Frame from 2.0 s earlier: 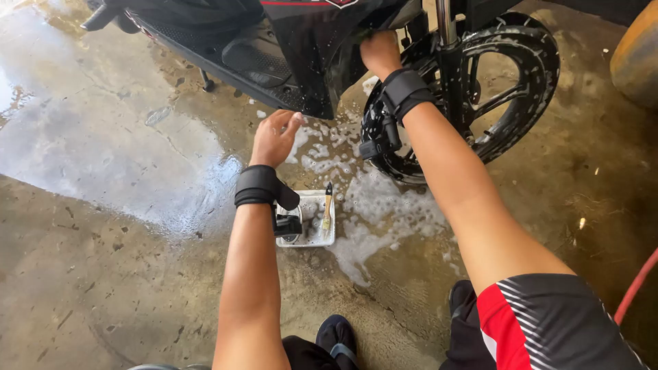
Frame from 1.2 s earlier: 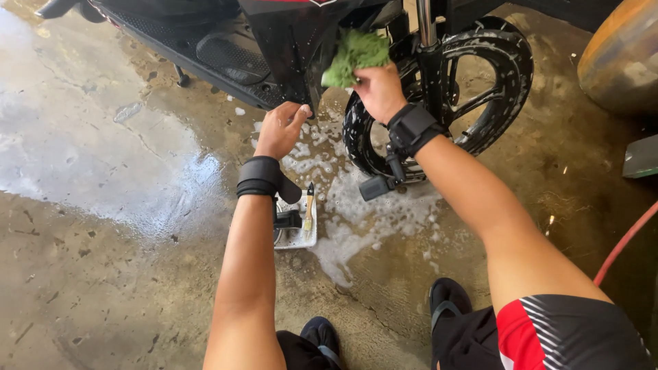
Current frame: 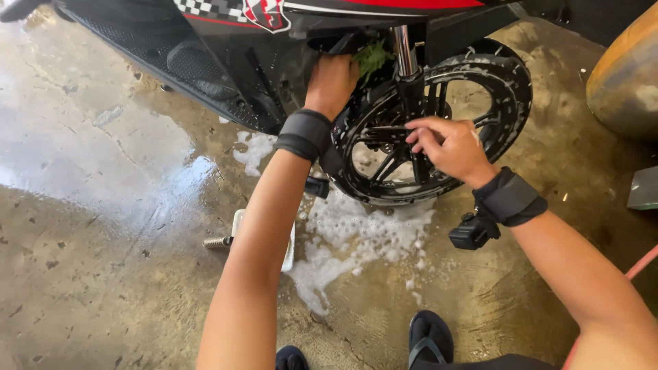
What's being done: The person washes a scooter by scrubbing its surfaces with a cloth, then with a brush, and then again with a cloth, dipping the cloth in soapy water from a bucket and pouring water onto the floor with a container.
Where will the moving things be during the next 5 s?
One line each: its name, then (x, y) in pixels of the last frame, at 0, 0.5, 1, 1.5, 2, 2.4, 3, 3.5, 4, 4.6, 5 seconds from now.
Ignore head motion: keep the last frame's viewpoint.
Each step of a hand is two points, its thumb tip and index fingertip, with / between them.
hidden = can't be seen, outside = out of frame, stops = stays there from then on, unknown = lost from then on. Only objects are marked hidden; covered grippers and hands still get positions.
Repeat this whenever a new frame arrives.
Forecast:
green cloth: (370, 58) (378, 59) (372, 61) (339, 72) (351, 73) (349, 76) (346, 80) (326, 91) (327, 104) (269, 182) (257, 217)
left hand: (355, 65)/(352, 65) (371, 63)/(379, 51) (358, 75)/(357, 55) (322, 61)/(309, 56) (357, 70)/(350, 55) (355, 60)/(350, 50) (347, 86)/(344, 80) (322, 92)/(317, 89) (322, 114)/(317, 96) (274, 172)/(265, 164) (257, 204)/(266, 192)
right hand: (420, 131)/(409, 128) (430, 127)/(418, 132) (428, 128)/(419, 135) (431, 128)/(422, 132) (417, 139)/(413, 142) (416, 138)/(413, 141) (413, 142)/(409, 145) (345, 155)/(345, 137) (325, 115)/(330, 85) (275, 203)/(277, 164) (278, 217)/(289, 210)

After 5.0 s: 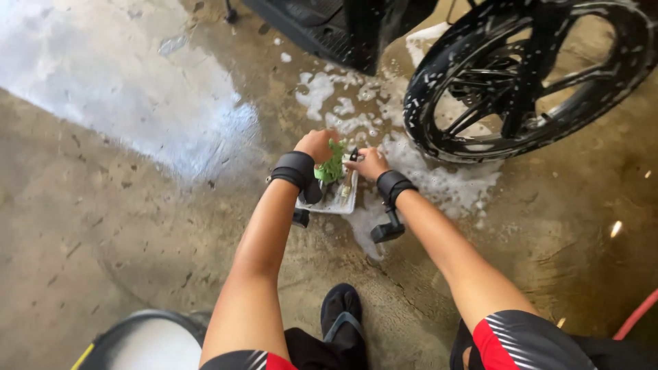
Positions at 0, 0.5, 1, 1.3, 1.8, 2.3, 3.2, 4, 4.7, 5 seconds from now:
green cloth: (330, 163) (365, 172) stops
wooden paintbrush with black tip: (350, 173) (384, 124) (527, 9) outside outside outside outside (490, 5) outside outside
left hand: (330, 150)/(338, 140) (376, 96)/(371, 102) (459, 79)/(450, 59) (461, 92)/(457, 56) (451, 92)/(456, 52) (449, 97)/(452, 55) (444, 104)/(444, 58) stops
right hand: (345, 166)/(354, 161) (391, 112)/(391, 110) (526, 22)/(531, 6) (508, 3)/outside (483, 17)/(489, 4) (464, 41)/(466, 24) outside (478, 18)/outside (477, 24)/(469, 4) (484, 20)/(472, 4)

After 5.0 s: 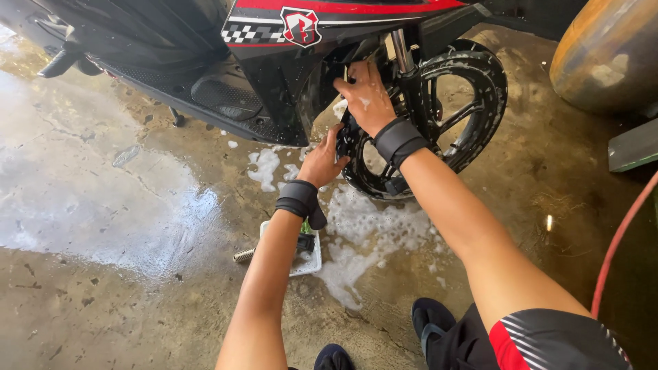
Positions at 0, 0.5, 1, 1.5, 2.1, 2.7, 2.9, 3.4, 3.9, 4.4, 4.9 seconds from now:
wooden paintbrush with black tip: (352, 79) (348, 90) (363, 74) (357, 77) (356, 64) (361, 68) (350, 76) (352, 71) (350, 67) (353, 72) (360, 71)
left hand: (347, 159)/(339, 123) (346, 159)/(339, 122) (341, 159)/(338, 123) (338, 161)/(335, 125) (342, 163)/(335, 138) (343, 158)/(333, 138) (342, 159)/(334, 139) (339, 159)/(332, 142) stops
right hand: (352, 92)/(339, 83) (345, 102)/(339, 94) (354, 76)/(354, 69) (352, 82)/(349, 82) (362, 79)/(348, 62) (369, 80)/(356, 67) (362, 85)/(347, 74) (361, 91)/(342, 79) (355, 89)/(336, 70) (357, 85)/(344, 81) (362, 86)/(355, 82)

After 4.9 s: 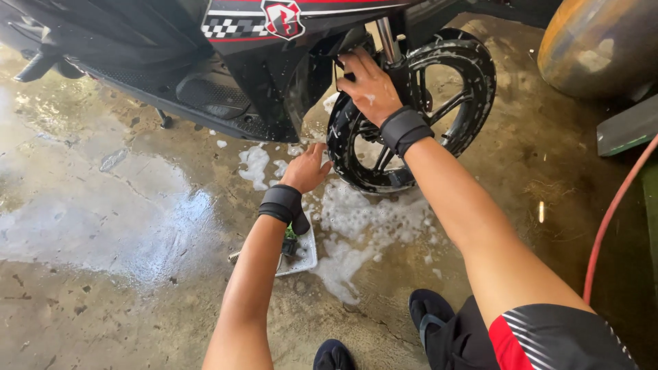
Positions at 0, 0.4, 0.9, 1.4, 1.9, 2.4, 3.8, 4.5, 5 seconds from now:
wooden paintbrush with black tip: (347, 72) (342, 72) (339, 67) (344, 67) (333, 62) (334, 62) (339, 75) (364, 63) (359, 71)
right hand: (351, 87)/(343, 83) (342, 84)/(334, 74) (341, 76)/(333, 60) (343, 82)/(334, 65) (345, 93)/(335, 78) (348, 71)/(333, 60) (349, 108)/(328, 102) (361, 67)/(364, 62) (358, 76)/(357, 69)

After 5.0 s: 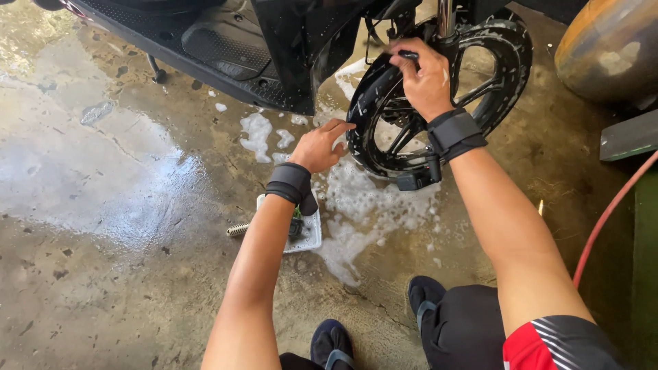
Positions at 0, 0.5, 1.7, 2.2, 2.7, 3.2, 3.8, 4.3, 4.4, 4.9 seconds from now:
green cloth: (297, 213) (297, 213) (297, 213) (297, 213) (297, 213) (297, 213) (302, 226) (307, 197) (312, 192) (314, 187)
wooden paintbrush with black tip: (395, 50) (385, 53) (405, 48) (384, 125) (313, 223) (303, 239) (305, 249) (307, 257) stops
left hand: (339, 147)/(354, 125) (336, 146)/(351, 130) (336, 137)/(348, 133) (315, 160)/(324, 150) (265, 197)/(263, 200) (262, 222)/(259, 217) (269, 225)/(262, 223) (313, 214)/(284, 181) (317, 213)/(292, 189) (309, 207)/(305, 200)
right hand: (393, 56)/(394, 48) (390, 56)/(383, 50) (392, 52)/(389, 45) (333, 108)/(336, 101) (281, 202)/(280, 197) (276, 234)/(265, 217) (297, 222)/(298, 219) (301, 190)/(293, 169) (306, 191)/(295, 174) (301, 192)/(309, 187)

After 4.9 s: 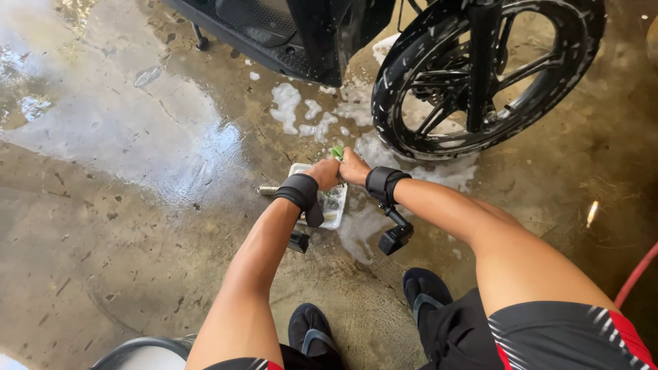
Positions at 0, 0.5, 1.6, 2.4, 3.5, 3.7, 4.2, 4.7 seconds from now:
green cloth: (337, 155) (313, 193) (422, 21) outside (552, 8) outside outside (504, 32)
left hand: (338, 177)/(335, 170) (311, 194)/(310, 169) (388, 60)/(384, 35) (437, 53)/(406, 11) (429, 57)/(405, 27) (428, 59)/(404, 31) (426, 60)/(399, 31) (426, 60)/(404, 33)
right hand: (331, 161)/(340, 157) (331, 211)/(325, 189) (427, 36)/(406, 30) outside (535, 38)/(554, 11) (535, 3)/outside outside (539, 3)/outside

